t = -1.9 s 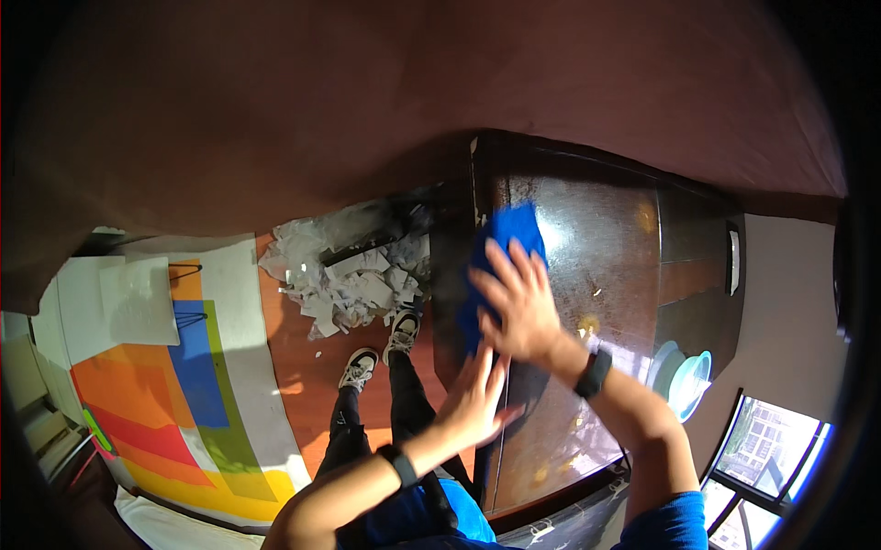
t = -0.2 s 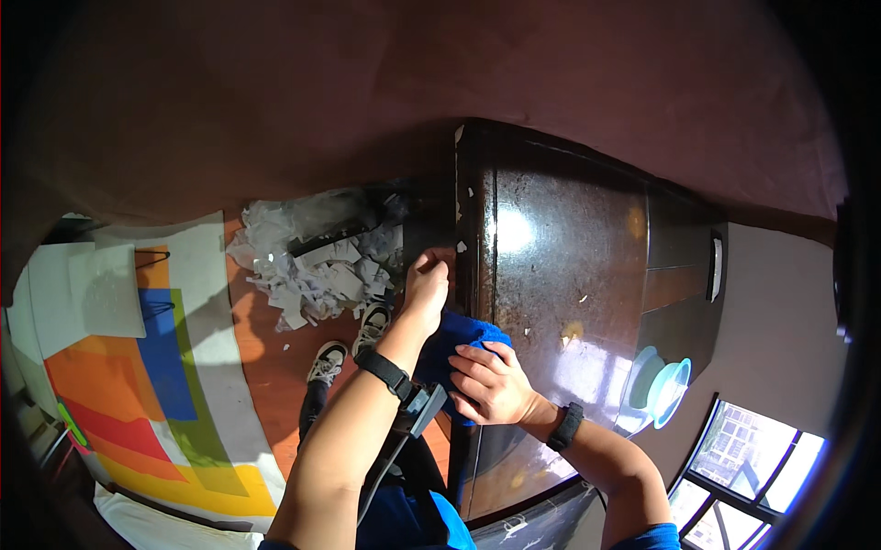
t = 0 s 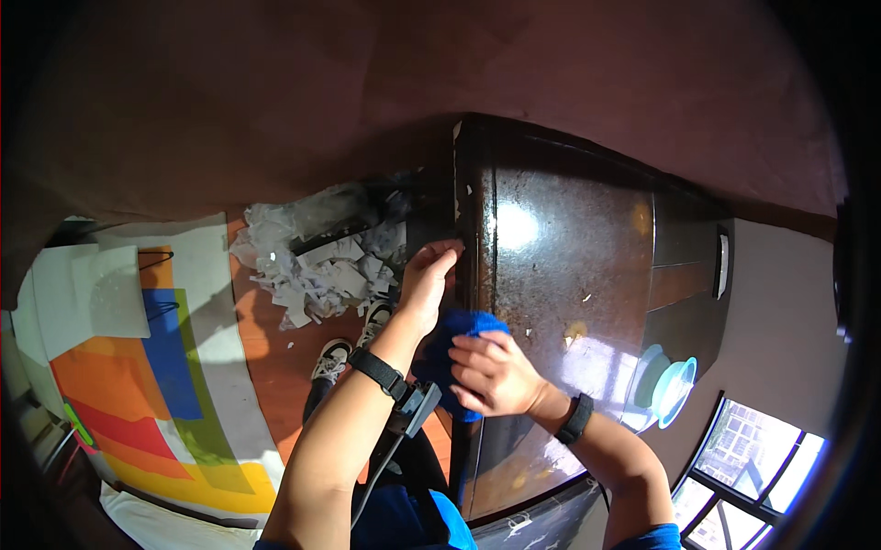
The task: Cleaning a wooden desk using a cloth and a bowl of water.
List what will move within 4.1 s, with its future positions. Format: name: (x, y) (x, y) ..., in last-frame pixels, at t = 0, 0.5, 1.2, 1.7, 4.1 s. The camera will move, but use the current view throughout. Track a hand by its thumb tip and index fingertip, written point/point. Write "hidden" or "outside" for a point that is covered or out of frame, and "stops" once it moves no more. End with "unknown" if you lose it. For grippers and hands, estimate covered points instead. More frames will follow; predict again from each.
blue cloth: (454, 338) (457, 279) stops
left hand: (451, 247)/(456, 245) (443, 194)/(442, 193) (453, 184)/(449, 184) (324, 192)/(317, 186) (281, 223)/(296, 231)
right hand: (459, 390)/(459, 372) (449, 336)/(453, 320) (449, 336)/(452, 319) (452, 335)/(456, 316) (449, 328)/(453, 312)

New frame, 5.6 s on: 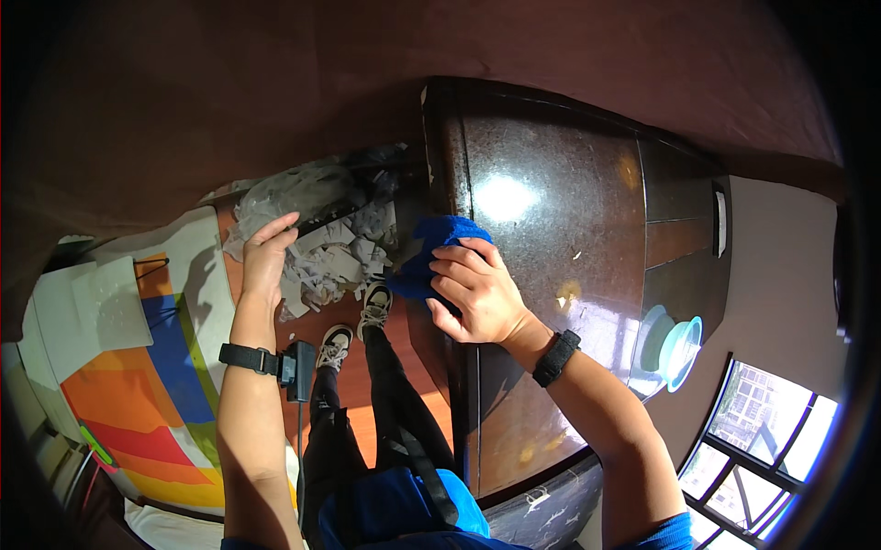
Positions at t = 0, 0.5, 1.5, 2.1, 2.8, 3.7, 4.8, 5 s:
blue cloth: (435, 247) (436, 242) (471, 243) (446, 88) (451, 90) (462, 297) (466, 360) (510, 362)
left hand: (295, 231)/(296, 214) (302, 246)/(277, 215) (493, 356)/(442, 299) (451, 95)/(431, 94) (469, 148)/(441, 124) (484, 368)/(440, 320) (387, 318)/(389, 307) (482, 250)/(484, 229)
right hand: (433, 303)/(440, 285) (434, 297)/(440, 278) (452, 314)/(447, 263) (436, 143)/(429, 85) (424, 175)/(421, 121) (448, 371)/(428, 330) (529, 345)/(466, 330) (565, 359)/(520, 334)

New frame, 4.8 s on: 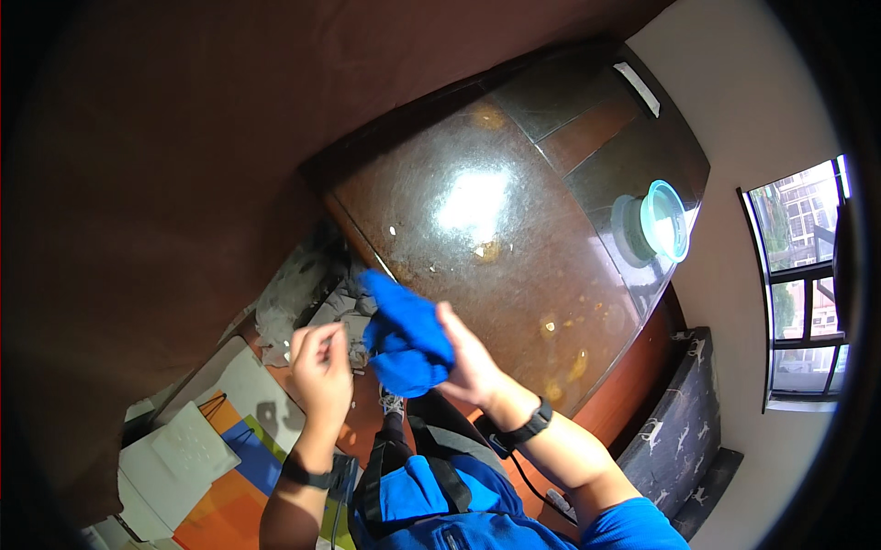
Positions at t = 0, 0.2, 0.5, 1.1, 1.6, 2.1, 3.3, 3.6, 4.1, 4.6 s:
blue cloth: (406, 337) (459, 324) (463, 319) (465, 312) (465, 337) (402, 404) (399, 341) (424, 300) (427, 289) (390, 232)
left hand: (342, 335)/(340, 327) (392, 258)/(383, 243) (393, 243)/(388, 234) (323, 281)/(315, 279) (318, 346)/(297, 324) (367, 378)/(372, 387) (363, 259)/(340, 243) (395, 305)/(381, 293) (439, 339)/(407, 321) (424, 266)/(375, 265)
right hand: (446, 303)/(398, 316) (507, 298)/(458, 300) (508, 291)/(463, 289) (519, 279)/(465, 280) (497, 307)/(454, 311) (439, 401)/(418, 367) (458, 319)/(463, 314) (472, 321)/(464, 302) (448, 324)/(420, 300) (405, 301)/(377, 260)

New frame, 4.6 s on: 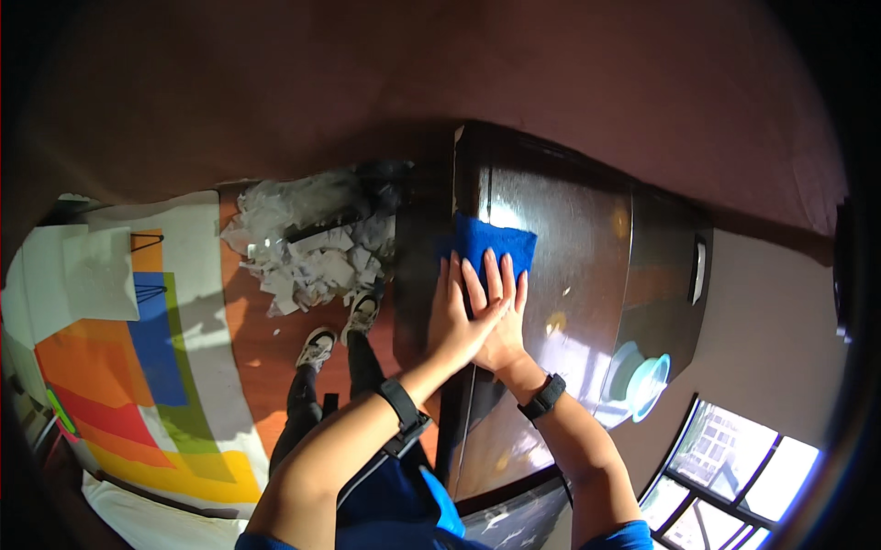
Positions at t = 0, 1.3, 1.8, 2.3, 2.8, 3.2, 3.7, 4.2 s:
blue cloth: (490, 252) (461, 430) (462, 415) (464, 521) (596, 476) (649, 397) (622, 365) (621, 370)
left hand: (500, 307)/(446, 264) (472, 471)/(446, 449) (459, 443)/(429, 406) (474, 515)/(465, 509) (607, 468)/(603, 458) (646, 395)/(652, 383) (614, 379)/(619, 361) (616, 372)/(620, 355)
right hand: (451, 319)/(462, 268) (433, 466)/(440, 442) (431, 455)/(446, 433) (464, 521)/(476, 508) (599, 475)/(614, 464) (646, 407)/(660, 395) (618, 389)/(616, 372) (627, 384)/(623, 373)

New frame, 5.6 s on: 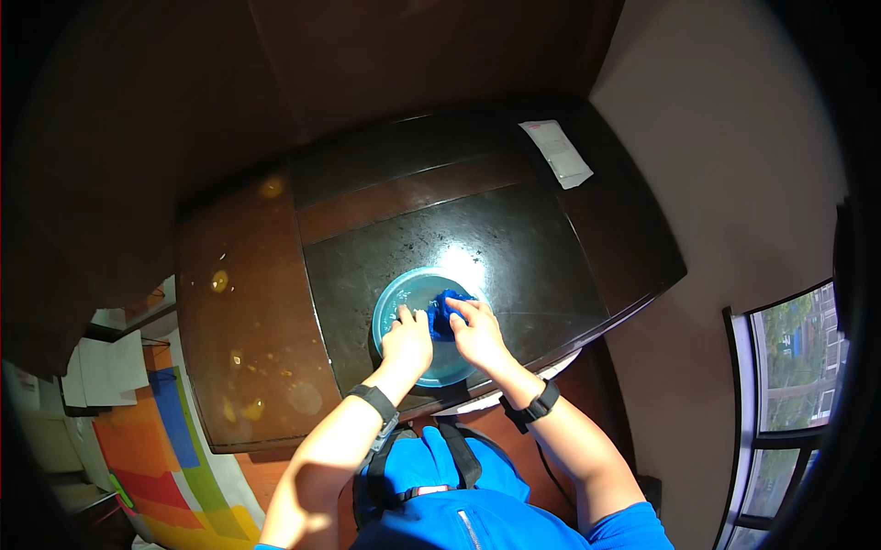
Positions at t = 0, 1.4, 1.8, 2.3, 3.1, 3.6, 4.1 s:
left hand: (424, 331)/(414, 315) (431, 315)/(412, 310) (434, 320)/(428, 312) (458, 306)/(449, 313) (423, 329)/(422, 312) (433, 299)/(425, 291) (438, 294)/(432, 294)
right hand: (451, 316)/(455, 298) (454, 302)/(451, 308) (440, 314)/(452, 305) (446, 295)/(434, 302) (454, 320)/(459, 303) (457, 313)/(445, 303) (447, 300)/(444, 288)

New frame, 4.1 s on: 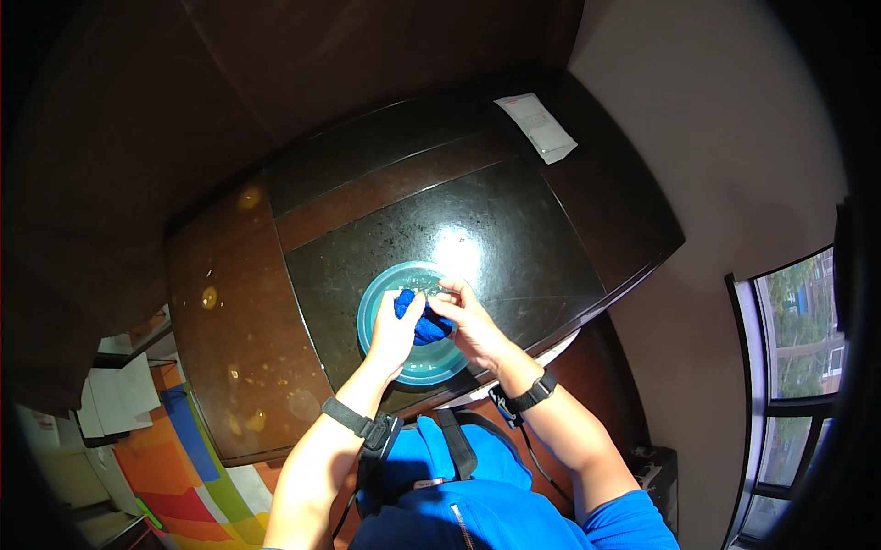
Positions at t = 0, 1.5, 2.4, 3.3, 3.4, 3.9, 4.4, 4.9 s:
blue cloth: (425, 318) (432, 332) (410, 336) (419, 336) (421, 336) (426, 292) (400, 303) (274, 422)
left hand: (422, 295)/(417, 295) (432, 298)/(430, 298) (419, 275)/(414, 312) (403, 281)/(415, 300) (411, 285)/(419, 298) (390, 298)/(385, 296) (367, 316)/(370, 290) (244, 420)/(267, 395)
right hand: (432, 300)/(429, 287) (441, 309)/(413, 318) (387, 355)/(402, 320) (421, 343)/(425, 299) (427, 343)/(430, 298) (440, 296)/(437, 285) (407, 289)/(395, 288) (276, 420)/(257, 414)

